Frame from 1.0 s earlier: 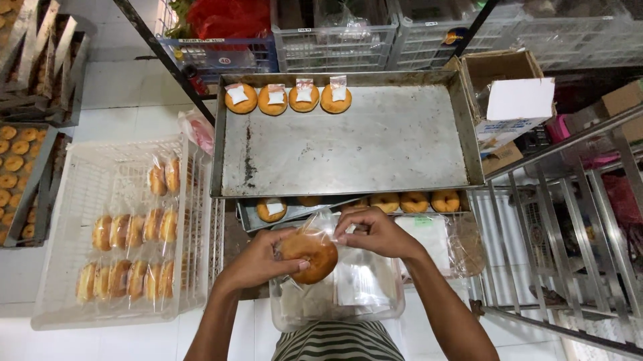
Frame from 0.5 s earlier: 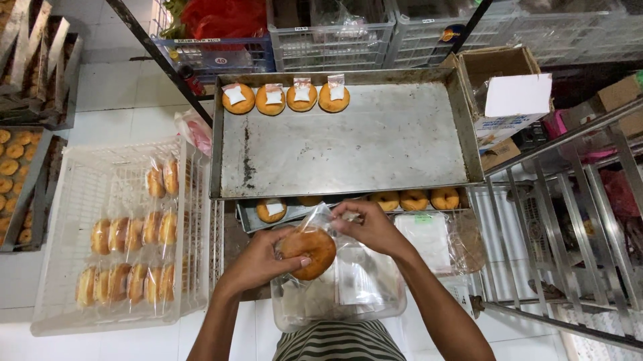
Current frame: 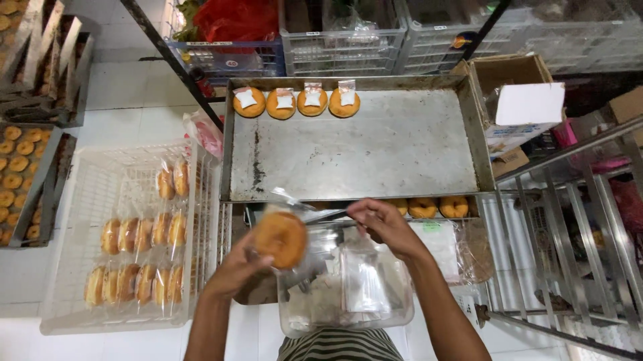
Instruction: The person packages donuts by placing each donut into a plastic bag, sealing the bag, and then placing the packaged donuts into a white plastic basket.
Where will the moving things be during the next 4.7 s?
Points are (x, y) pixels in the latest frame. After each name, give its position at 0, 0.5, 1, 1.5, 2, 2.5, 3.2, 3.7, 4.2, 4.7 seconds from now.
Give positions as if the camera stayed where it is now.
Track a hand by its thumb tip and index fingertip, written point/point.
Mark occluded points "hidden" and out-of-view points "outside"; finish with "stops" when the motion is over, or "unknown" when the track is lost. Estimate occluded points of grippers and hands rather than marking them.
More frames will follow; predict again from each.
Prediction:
donut in clear plastic bag: (280, 238) (115, 171) (146, 174) stops
left hand: (277, 260)/(274, 226) (113, 168)/(101, 159) (153, 191)/(135, 169) (147, 182)/(130, 148) (349, 245)/(347, 241) (364, 266)/(363, 257) (360, 246)/(363, 242) (356, 255)/(358, 243) (358, 261)/(354, 252) (358, 261)/(356, 252)
right hand: (357, 214)/(349, 209) (413, 248)/(404, 245) (436, 272)/(425, 271) (471, 274)/(451, 286) (441, 337)/(446, 306) (449, 335)/(449, 326) (455, 326)/(456, 321) (458, 307)/(458, 304) (468, 297)/(468, 303) (404, 254)/(404, 242)

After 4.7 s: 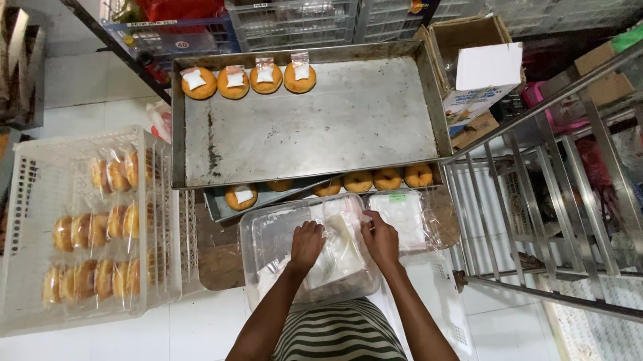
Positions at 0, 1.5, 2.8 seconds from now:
empty clear plastic bag: (340, 248) (324, 230) (327, 242)
left hand: (324, 239)/(322, 231) (293, 205)/(295, 201) (295, 235)/(299, 239)
right hand: (364, 227)/(364, 216) (364, 243)/(371, 243) (349, 215)/(344, 211)

